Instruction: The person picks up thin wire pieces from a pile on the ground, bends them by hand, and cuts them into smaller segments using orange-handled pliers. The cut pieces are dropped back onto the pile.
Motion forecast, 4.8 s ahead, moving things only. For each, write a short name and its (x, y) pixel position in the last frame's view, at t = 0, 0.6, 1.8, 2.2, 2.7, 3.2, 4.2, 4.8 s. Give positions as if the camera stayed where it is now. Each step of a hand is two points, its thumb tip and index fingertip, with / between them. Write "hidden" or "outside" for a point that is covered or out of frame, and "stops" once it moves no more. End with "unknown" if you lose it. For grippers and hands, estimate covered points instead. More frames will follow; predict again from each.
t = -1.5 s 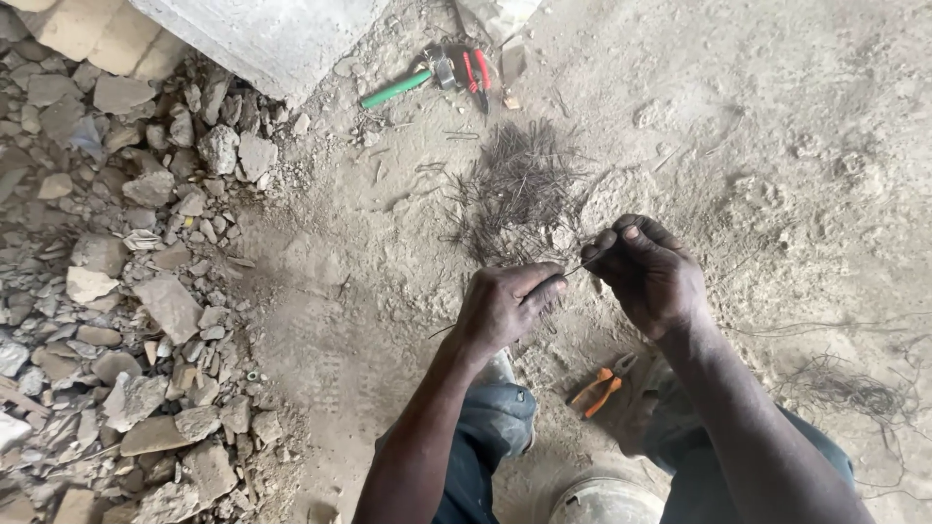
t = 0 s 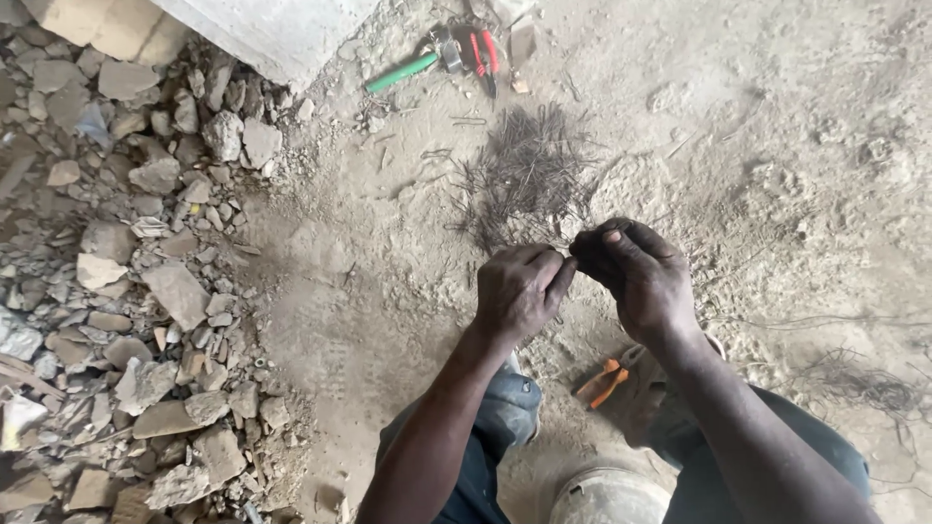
thin dark wire: (569, 255) (580, 242) (572, 214) (566, 219) (543, 224) (504, 253) (490, 292) (497, 287)
left hand: (575, 263)/(559, 271) (565, 258)/(568, 248) (471, 238)/(470, 219) (441, 233)/(448, 221) (423, 239)/(431, 215) (403, 217)/(409, 210) (400, 220)/(404, 215) (399, 224)/(402, 225)
right hand: (605, 227)/(601, 227) (632, 208)/(626, 209) (665, 215)/(657, 216) (646, 231)/(639, 226) (626, 246)/(619, 245) (574, 305)/(567, 301) (532, 348)/(526, 342) (559, 342)/(552, 339)

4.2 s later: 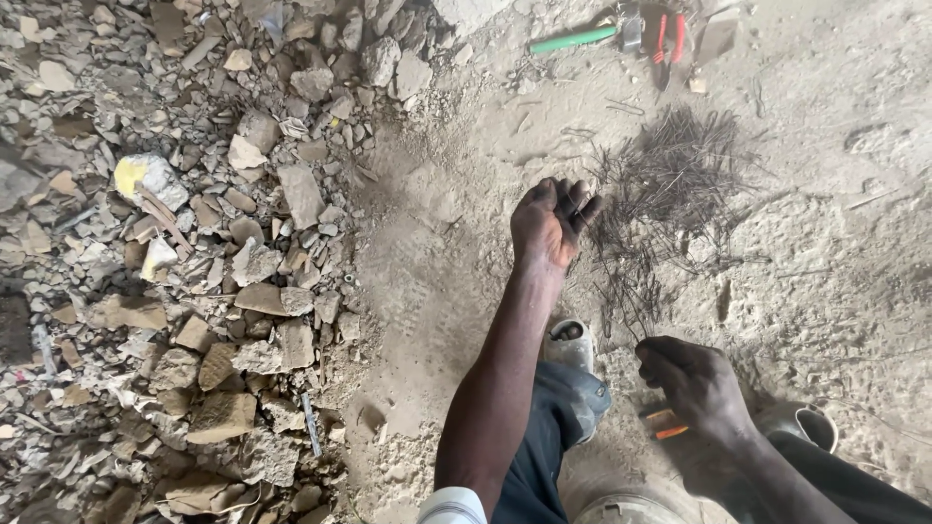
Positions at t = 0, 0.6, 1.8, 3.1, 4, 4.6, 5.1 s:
orange-handled pliers: (668, 424) (668, 424) (668, 424) (676, 413) (741, 282) (752, 283) (724, 283)
thin dark wire: (619, 284) (629, 282) (681, 245) (781, 248) (827, 136) (746, 205) (718, 210)
left hand: (549, 185)/(556, 181) (546, 189)/(553, 190) (608, 177)/(626, 175) (694, 434)/(684, 414) (726, 325)/(730, 285) (716, 340)/(731, 295) (690, 338)/(713, 289)
right hand: (646, 354)/(636, 346) (676, 358)/(665, 353) (747, 300)/(726, 294) (842, 304)/(802, 292) (899, 261)/(865, 251) (825, 260)/(797, 255) (793, 269)/(795, 258)

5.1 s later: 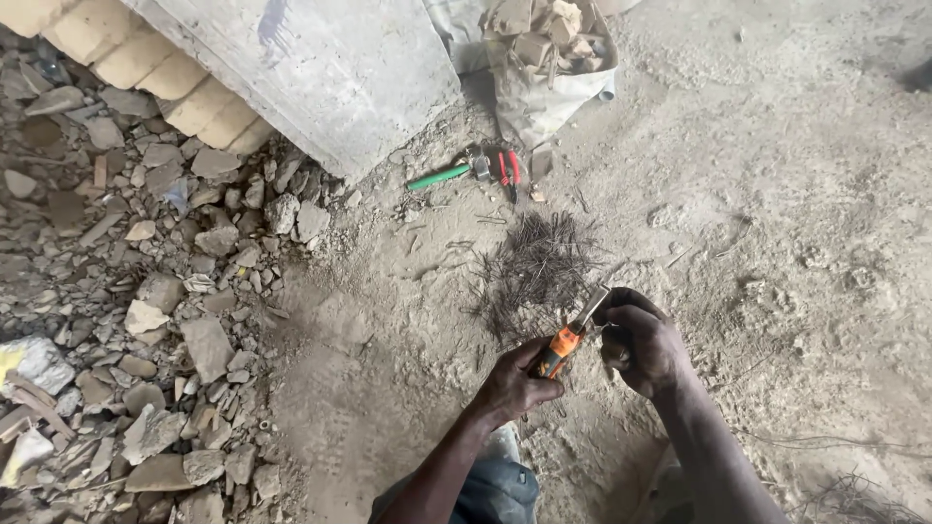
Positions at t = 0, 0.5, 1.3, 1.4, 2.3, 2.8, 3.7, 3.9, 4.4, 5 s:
orange-handled pliers: (566, 339) (560, 341) (547, 331) (546, 333) (558, 350) (548, 349) (490, 328) (477, 341) (482, 343) (508, 327)
thin dark wire: (561, 284) (534, 278) (515, 275) (515, 276) (512, 283) (515, 303) (595, 264) (595, 264) (597, 263) (582, 249)
left hand: (561, 393)/(567, 347) (556, 390)/(558, 353) (535, 380)/(543, 355) (537, 384)/(546, 364) (545, 389)/(546, 370) (538, 378)/(536, 357) (486, 354)/(483, 343) (485, 352)/(482, 348) (497, 336)/(496, 324) (515, 343)/(511, 341)
right hand: (608, 317)/(606, 309) (588, 320)/(588, 305) (589, 302)/(572, 307) (583, 302)/(569, 304) (579, 266)/(533, 274) (554, 296)/(528, 287) (534, 334)/(555, 308) (559, 315)/(561, 297) (607, 265)/(608, 273) (601, 235)/(595, 234)

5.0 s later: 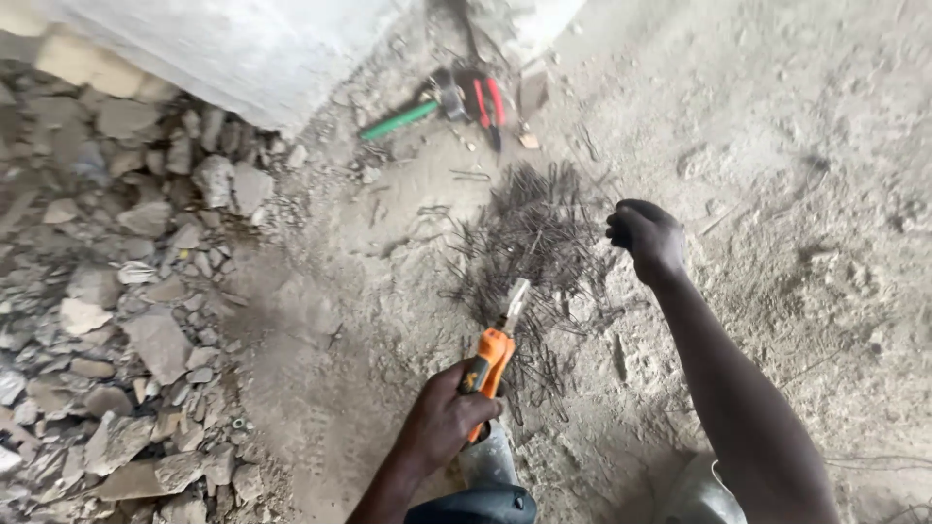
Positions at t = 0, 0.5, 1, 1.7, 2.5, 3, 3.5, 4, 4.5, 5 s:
orange-handled pliers: (495, 349) (567, 395) outside outside outside outside outside outside outside (596, 489)
thin dark wire: (594, 230) (543, 332) (539, 409) (513, 405) (482, 410) (478, 419) (502, 391) (502, 406) (498, 397) (583, 316)
left hand: (498, 406)/(493, 399) (559, 460)/(557, 416) (473, 393)/(471, 368) (455, 391)/(469, 386) (438, 369)/(448, 356) (442, 371)/(454, 362) (456, 361)/(466, 340) (457, 367)/(472, 355) (462, 357)/(466, 334) outside/(596, 437)
right hand: (622, 209)/(614, 205) (590, 324)/(593, 318) (597, 430)/(584, 413) (575, 436)/(562, 435) (497, 479)/(492, 462) (503, 478)/(499, 447) (555, 440)/(540, 421) (545, 445)/(530, 439) (539, 445)/(521, 435) (617, 385)/(600, 387)

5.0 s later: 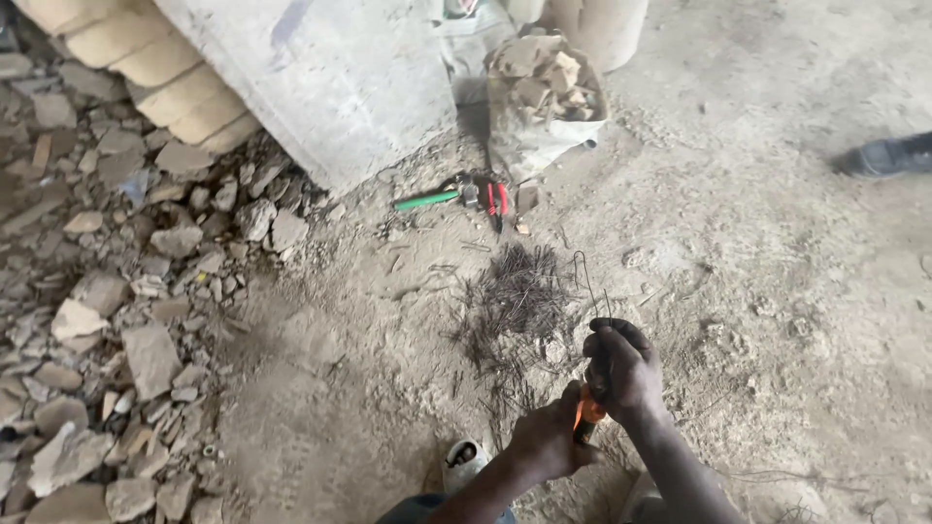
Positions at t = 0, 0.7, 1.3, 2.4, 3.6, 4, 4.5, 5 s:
orange-handled pliers: (588, 408) (558, 372) (499, 326) (484, 314) stops
thin dark wire: (588, 285) (598, 291) (542, 336) stops
left hand: (604, 458)/(584, 387) (556, 412)/(554, 406) (520, 324)/(509, 332) (512, 326)/(503, 325) (509, 327)/(501, 328) stops
right hand: (604, 330)/(594, 332) (621, 323)/(606, 309) (589, 344)/(574, 335) (640, 316)/(562, 330) (593, 337)/(565, 329) (589, 338)/(556, 336) (594, 332)/(554, 336) (588, 349)/(567, 332)

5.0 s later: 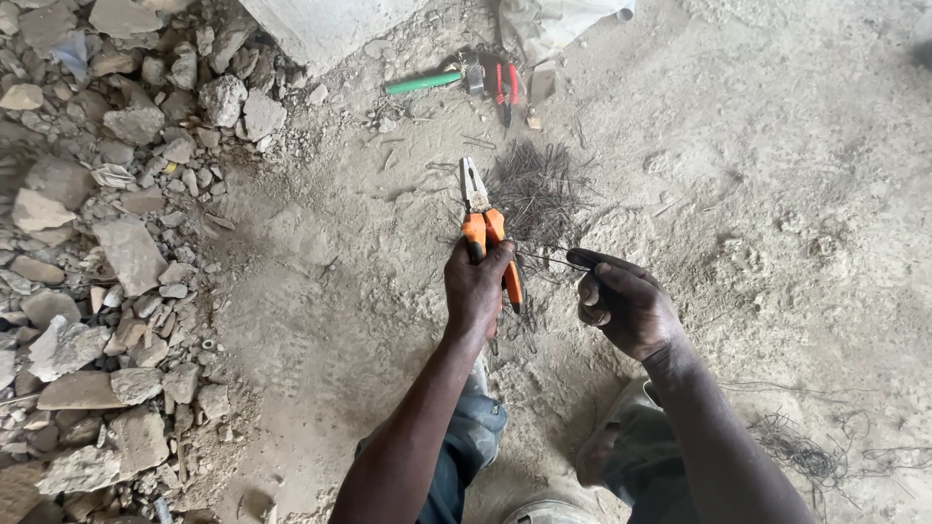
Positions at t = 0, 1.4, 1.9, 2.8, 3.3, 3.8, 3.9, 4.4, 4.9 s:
orange-handled pliers: (484, 227) (569, 281) (572, 281) (572, 275) (570, 266) stops
thin dark wire: (543, 255) (613, 203) (608, 207) (581, 226) (592, 230) (578, 222) stops
left hand: (509, 241)/(500, 243) (565, 327)/(564, 291) (565, 334)/(563, 290) (568, 326)/(566, 279) (564, 317)/(564, 284) (566, 316)/(558, 272) (566, 316)/(560, 274) (569, 314)/(549, 274) (573, 318)/(565, 295)
right hand: (602, 272)/(580, 252) (663, 235)/(642, 220) (656, 238)/(639, 225) (632, 246)/(618, 234) (689, 229)/(651, 226) (620, 242)/(611, 243) (610, 249)/(606, 247) (603, 257)/(601, 243) (612, 256)/(603, 244)

